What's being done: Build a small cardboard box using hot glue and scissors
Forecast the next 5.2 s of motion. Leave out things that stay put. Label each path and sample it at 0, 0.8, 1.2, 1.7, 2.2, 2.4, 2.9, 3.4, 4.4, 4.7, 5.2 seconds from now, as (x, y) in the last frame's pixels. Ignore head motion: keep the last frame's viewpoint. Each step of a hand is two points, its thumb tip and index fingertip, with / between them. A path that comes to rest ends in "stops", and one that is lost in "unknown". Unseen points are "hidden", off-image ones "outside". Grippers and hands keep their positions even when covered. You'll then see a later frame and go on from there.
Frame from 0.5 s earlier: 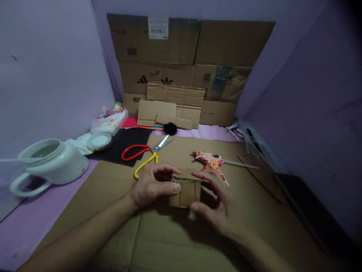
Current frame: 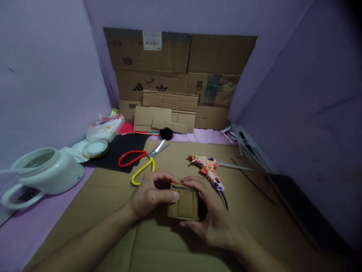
small cardboard box: (183, 202) (185, 203) (190, 198) (187, 205) (189, 205) (189, 208) (188, 214) (187, 212) (188, 211) (187, 207) (188, 206)
left hand: (179, 198)/(181, 185) (177, 203)/(180, 183) (182, 196)/(182, 173) (177, 211)/(181, 178) (180, 212)/(188, 180) (181, 213)/(188, 184) (178, 219)/(185, 191) (176, 214)/(186, 189) (177, 209)/(186, 189) (180, 202)/(186, 188) (182, 199)/(186, 186)
right hand: (179, 223)/(183, 184) (184, 216)/(188, 190) (186, 213)/(193, 184) (187, 220)/(195, 195) (187, 223)/(196, 197) (187, 222)/(196, 198) (185, 231)/(196, 203) (185, 228)/(194, 199) (187, 227)/(193, 197) (185, 225)/(191, 192) (186, 224)/(191, 190)

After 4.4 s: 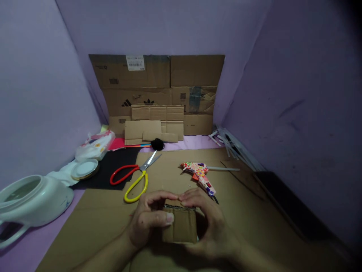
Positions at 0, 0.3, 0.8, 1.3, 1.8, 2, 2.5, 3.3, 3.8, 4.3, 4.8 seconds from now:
small cardboard box: (180, 222) (180, 218) (180, 216) (181, 219) (181, 220) (182, 221) (176, 205) (169, 199) (160, 185) stops
floral hot glue gun: (197, 173) (197, 173) (197, 173) (197, 173) (197, 173) (197, 173) (197, 173) (203, 165) (194, 179) (193, 181) (191, 182)
left hand: (169, 221)/(177, 200) (172, 214)/(177, 199) (174, 210)/(178, 196) (173, 213)/(179, 197) (171, 216)/(177, 198) (173, 217)/(179, 199) (166, 203)/(168, 187) (161, 194)/(162, 182) (156, 181)/(152, 173) (160, 185)/(155, 173) (160, 185)/(155, 174)
right hand: (181, 238)/(182, 207) (180, 237)/(182, 202) (180, 236)/(182, 200) (180, 238)/(183, 201) (181, 238)/(184, 202) (182, 240)/(185, 203) (181, 240)/(188, 174) (200, 178)/(199, 174) (196, 194)/(192, 176) (194, 196)/(189, 178) (193, 197)/(188, 182)

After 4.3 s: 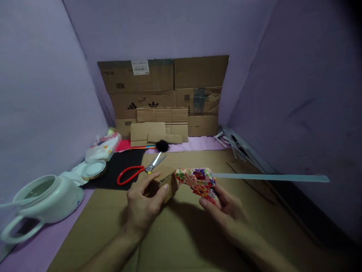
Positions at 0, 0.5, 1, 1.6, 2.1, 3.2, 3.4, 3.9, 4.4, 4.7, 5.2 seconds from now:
small cardboard box: (166, 185) (164, 186) (164, 185) (167, 187) (169, 186) (189, 200) (189, 202) (190, 203) (184, 209) (184, 208) (185, 205)
floral hot glue gun: (198, 182) (196, 183) (196, 186) (199, 183) (207, 175) (199, 172) stops
left hand: (166, 186)/(161, 174) (165, 186)/(161, 175) (167, 186)/(162, 175) (167, 184)/(161, 175) (167, 185)/(162, 175) (184, 216)/(182, 194) (183, 221)/(185, 197) (184, 218)/(186, 198) (190, 222)/(188, 202) (189, 223)/(187, 207) (185, 222)/(190, 207)
right hand: (199, 198)/(194, 179) (199, 199)/(193, 183) (198, 203)/(190, 188) (202, 198)/(195, 185) (209, 189)/(206, 179) (188, 223)/(189, 174) (188, 223)/(187, 182) (188, 221)/(186, 185) (189, 220)/(187, 214) (187, 214)/(187, 214) (190, 213)/(187, 216)

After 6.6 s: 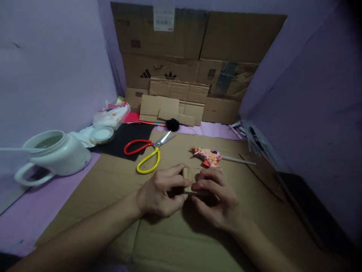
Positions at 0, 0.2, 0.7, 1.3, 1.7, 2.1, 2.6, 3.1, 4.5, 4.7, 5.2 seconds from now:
small cardboard box: (192, 184) (192, 184) (192, 183) (196, 182) (197, 184) (198, 189) (200, 188) (195, 180) (199, 179) stops
left hand: (182, 194)/(193, 189) (182, 195)/(193, 191) (183, 196)/(193, 190) (187, 193)/(194, 180) (190, 180)/(192, 169) (191, 183)/(193, 172) (196, 210)/(192, 165) (191, 193)/(187, 160) (195, 198)/(190, 161) (194, 201)/(193, 167) (191, 196)/(193, 168)
right hand: (195, 194)/(193, 191) (196, 194)/(192, 192) (195, 193)/(193, 191) (197, 189)/(196, 186) (194, 186)/(197, 172) (189, 202)/(197, 175) (189, 205)/(199, 180) (204, 214)/(215, 155) (201, 197)/(201, 179) (197, 198)/(199, 171) (199, 194)/(199, 179)

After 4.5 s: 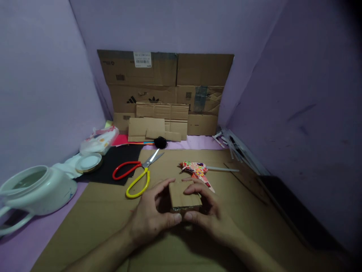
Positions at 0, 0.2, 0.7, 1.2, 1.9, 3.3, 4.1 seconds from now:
left hand: (182, 218)/(177, 179) (181, 221)/(179, 185) (179, 216)/(179, 186) (176, 213)/(178, 201) (175, 210)/(179, 203) (176, 209)/(187, 198) (176, 209)/(188, 198)
right hand: (187, 216)/(186, 196) (184, 217)/(185, 188) (185, 213)/(184, 198) (185, 210)/(182, 202) (184, 208)/(183, 205) (187, 212)/(186, 204) (187, 213)/(188, 205)

